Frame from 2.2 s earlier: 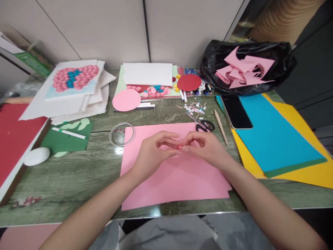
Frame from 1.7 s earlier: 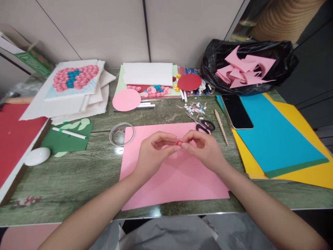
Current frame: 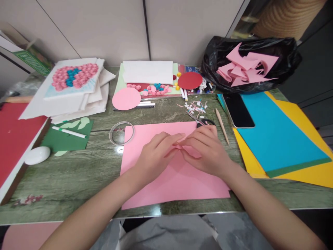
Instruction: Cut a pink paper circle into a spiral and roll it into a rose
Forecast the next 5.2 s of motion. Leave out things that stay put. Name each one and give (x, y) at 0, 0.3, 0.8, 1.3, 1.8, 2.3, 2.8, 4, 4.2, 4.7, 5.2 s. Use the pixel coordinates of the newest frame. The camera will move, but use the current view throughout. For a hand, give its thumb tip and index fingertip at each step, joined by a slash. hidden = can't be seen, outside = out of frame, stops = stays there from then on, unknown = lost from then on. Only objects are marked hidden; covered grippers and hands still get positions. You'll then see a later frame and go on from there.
left hand: (175, 149)/(184, 137) (181, 153)/(181, 136) (180, 151)/(183, 143) (180, 151)/(181, 143) (180, 151)/(183, 144) (179, 151)/(183, 145) (179, 151)/(183, 146) (181, 152)/(183, 148) (182, 152)/(183, 147) (182, 149)/(170, 139) (181, 146)/(181, 143)

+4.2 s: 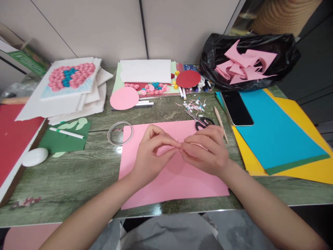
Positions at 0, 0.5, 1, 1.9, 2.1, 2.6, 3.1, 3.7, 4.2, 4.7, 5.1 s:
left hand: (180, 151)/(181, 146) (180, 148)/(168, 138) (179, 145)/(179, 142) (179, 146)/(179, 143) (179, 147)/(179, 143) (180, 148)/(179, 144) (181, 150)/(183, 145) (182, 153)/(182, 148) (183, 153)/(182, 150) stops

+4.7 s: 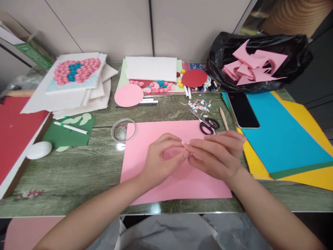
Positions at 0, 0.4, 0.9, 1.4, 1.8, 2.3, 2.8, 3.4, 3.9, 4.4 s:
left hand: (189, 153)/(190, 149) (190, 153)/(190, 150) (189, 156)/(189, 151) (183, 148)/(187, 154) (183, 149)/(187, 152) (183, 148)/(187, 151) (181, 147)/(185, 149) (181, 146)/(184, 149) (180, 149)/(184, 150) (181, 153)/(187, 154)
right hand: (189, 150)/(188, 148) (189, 148)/(190, 147) (190, 149)/(191, 151) (189, 151)/(189, 154) (189, 151)/(190, 156) (190, 154)/(188, 162) (186, 152)/(189, 160) (186, 149)/(189, 149) (184, 150)/(188, 150) (183, 154)/(186, 150)

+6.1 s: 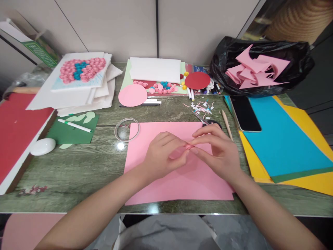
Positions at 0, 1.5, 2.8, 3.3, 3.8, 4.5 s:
small pink rolled paper rose: (188, 147) (187, 149) (181, 138) (179, 135) stops
pointed wooden stick: (228, 128) (228, 128) (225, 118) (228, 126) (226, 123) (207, 134)
left hand: (187, 150)/(189, 148) (190, 148)/(187, 161) (183, 139)/(183, 135) (180, 135)/(178, 130) stops
right hand: (190, 148)/(188, 145) (188, 149)/(190, 157) (216, 124)/(222, 124) (225, 124)/(232, 125) (224, 122)/(226, 115) (207, 140)/(215, 124)

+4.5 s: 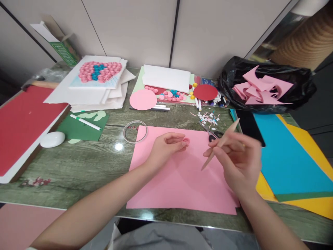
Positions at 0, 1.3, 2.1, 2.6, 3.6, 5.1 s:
small pink rolled paper rose: (186, 142) (192, 147) (188, 141) (192, 144) (194, 150) (194, 151)
pointed wooden stick: (221, 144) (233, 183) (225, 176) (228, 183) (264, 187) (217, 158)
left hand: (188, 143)/(185, 137) (192, 150)/(192, 144) (189, 144)/(187, 138) (192, 148)/(191, 141) (196, 152)/(193, 146) (195, 154)/(194, 149)
right hand: (217, 150)/(227, 136) (203, 159)/(198, 157) (200, 158)/(198, 158) (200, 161)/(206, 168) (227, 159)/(220, 152) (191, 156)/(201, 151)

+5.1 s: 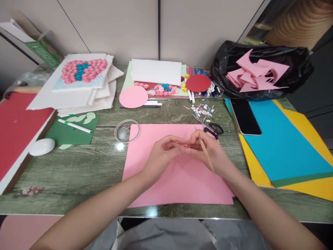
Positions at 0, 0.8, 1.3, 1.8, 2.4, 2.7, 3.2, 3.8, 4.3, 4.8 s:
left hand: (186, 149)/(185, 144) (186, 147)/(185, 141) (192, 153)/(185, 144) (186, 147)/(183, 142) (183, 144)/(182, 142) (186, 148)/(181, 142) (186, 147)/(180, 141) stops
right hand: (184, 152)/(194, 146) (185, 150)/(193, 143) (185, 155)/(194, 150) (183, 152)/(190, 146) (186, 148)/(191, 142) (186, 149)/(192, 144) (185, 149)/(190, 142) stops

